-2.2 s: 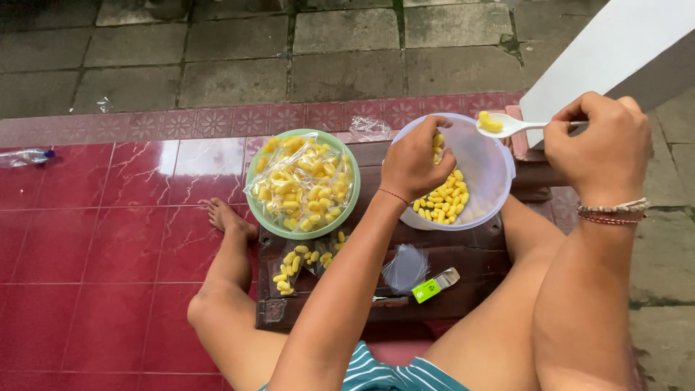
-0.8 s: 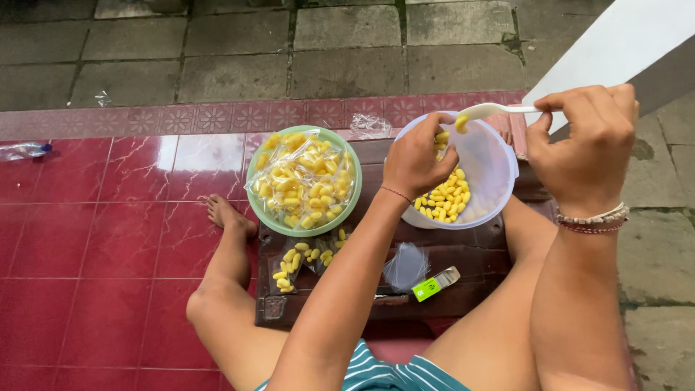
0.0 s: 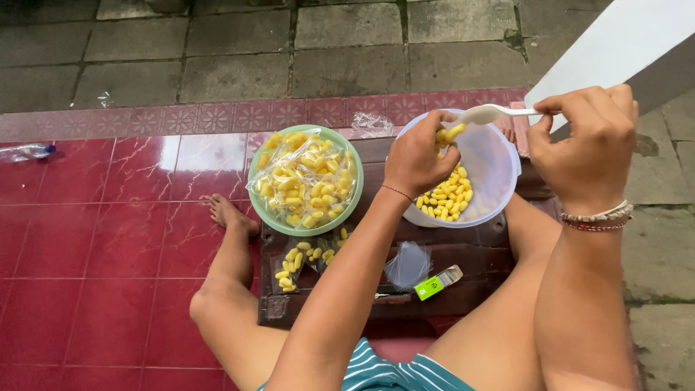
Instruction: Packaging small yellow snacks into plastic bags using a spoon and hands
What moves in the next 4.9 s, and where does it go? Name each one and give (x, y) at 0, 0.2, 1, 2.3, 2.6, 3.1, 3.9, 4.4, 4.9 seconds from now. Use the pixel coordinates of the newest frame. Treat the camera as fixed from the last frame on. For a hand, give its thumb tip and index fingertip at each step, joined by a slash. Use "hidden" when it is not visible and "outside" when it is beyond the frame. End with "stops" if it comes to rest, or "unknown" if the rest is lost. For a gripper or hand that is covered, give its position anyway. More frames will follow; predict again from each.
white plastic spoon: (497, 112) (497, 112) (503, 101) (445, 194) (441, 192) (440, 178) (428, 188) (423, 185) (433, 204)
small clear bag of yellow snacks: (444, 139) (444, 139) (440, 139) (372, 223) (318, 260) (301, 261) (309, 261) stops
left hand: (450, 149)/(451, 124) (450, 149)/(451, 125) (464, 144)/(452, 121) (377, 220)/(380, 208) (328, 262)/(331, 259) (310, 265)/(307, 260) (365, 269)/(366, 260) (385, 279)/(385, 276) (413, 265)/(414, 268)
right hand: (553, 117)/(540, 111) (553, 117)/(539, 112) (555, 115)/(545, 110) (476, 183)/(471, 185) (481, 185)/(468, 184) (469, 184)/(463, 181) (452, 187)/(452, 183) (446, 183)/(447, 182) (448, 195)/(446, 200)

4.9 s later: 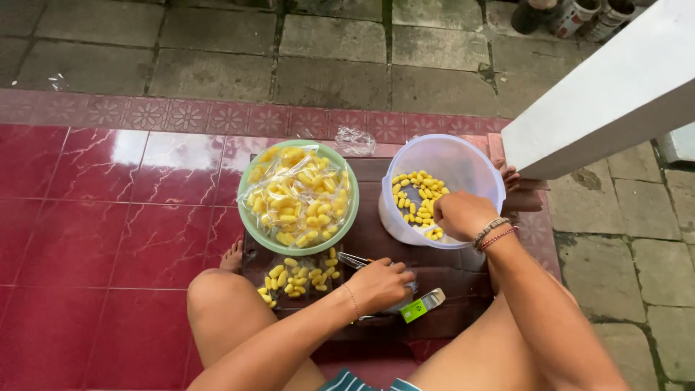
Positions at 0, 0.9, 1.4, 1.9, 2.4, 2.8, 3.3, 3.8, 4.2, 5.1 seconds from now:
white plastic spoon: (427, 229) (421, 215) (422, 215) (420, 213) (417, 209) (417, 200) (423, 192) (447, 174) (458, 173) (460, 175)
small clear plastic bag: hidden (412, 282) (404, 274) (399, 262) (391, 254) (392, 249) (398, 249) (414, 195) (401, 190) (394, 173)
small yellow snack piece: hidden hidden hidden hidden hidden hidden (404, 195) (426, 172) (439, 169) (441, 173)
left hand: (404, 288)/(404, 291) (404, 281)/(422, 269) (406, 270)/(415, 269) (403, 263)/(402, 261) (396, 255)/(386, 249) (385, 245)/(389, 239) (388, 253)/(385, 250) (410, 196)/(427, 183) (393, 193)/(383, 184) (381, 177)/(397, 152)
right hand: (442, 221)/(439, 225) (448, 208)/(430, 208) (452, 205)/(436, 211) (449, 205)/(433, 209) (439, 208)/(436, 206) (438, 199)/(434, 195) (455, 187)/(444, 189) (484, 174)/(472, 174) (497, 175)/(486, 175) (495, 178)/(488, 178)

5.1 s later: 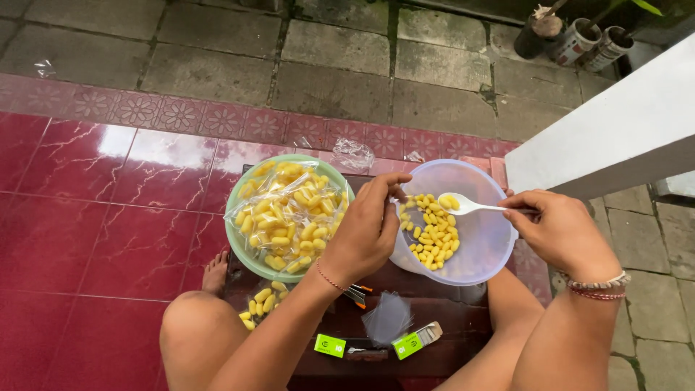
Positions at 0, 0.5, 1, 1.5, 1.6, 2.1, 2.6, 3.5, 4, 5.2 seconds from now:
white plastic spoon: (470, 205) (467, 204) (467, 205) (469, 206) (467, 206) (476, 202) (471, 202) (452, 203) (451, 192) (453, 184)
small yellow snack piece: (450, 202) (448, 201) (447, 201) (451, 201) (446, 203) (457, 198) (448, 198) (432, 203) hidden (404, 196)
left hand: (389, 206)/(409, 180) (401, 212)/(407, 200) (400, 209)/(405, 203) (405, 203)/(390, 213) (404, 199)/(372, 219) (406, 200)/(380, 222) (407, 201)/(379, 222) (415, 216)/(407, 204) (393, 191)/(413, 198) (385, 189)/(403, 198)
right hand: (508, 213)/(500, 211) (505, 212)/(497, 211) (506, 214)/(496, 211) (508, 213)/(501, 211) (504, 214)/(493, 210) (511, 210)/(506, 207) (510, 212)/(501, 209) (501, 216)/(492, 206) (505, 202)/(498, 196) (505, 201)/(499, 199)

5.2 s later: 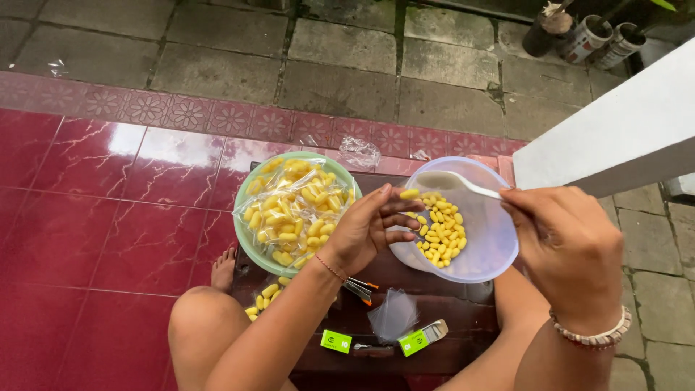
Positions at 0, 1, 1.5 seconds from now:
white plastic spoon: (458, 181) (439, 208) (437, 221)
small clear plastic bag: (403, 201) (383, 198) (383, 199)
small yellow snack piece: (409, 194) (387, 197) (387, 199)
left hand: (390, 187)/(408, 196) (363, 189)/(387, 199) (362, 190)/(388, 200)
right hand: (511, 199)/(505, 197) (465, 216)/(464, 211) (466, 222)/(460, 221)

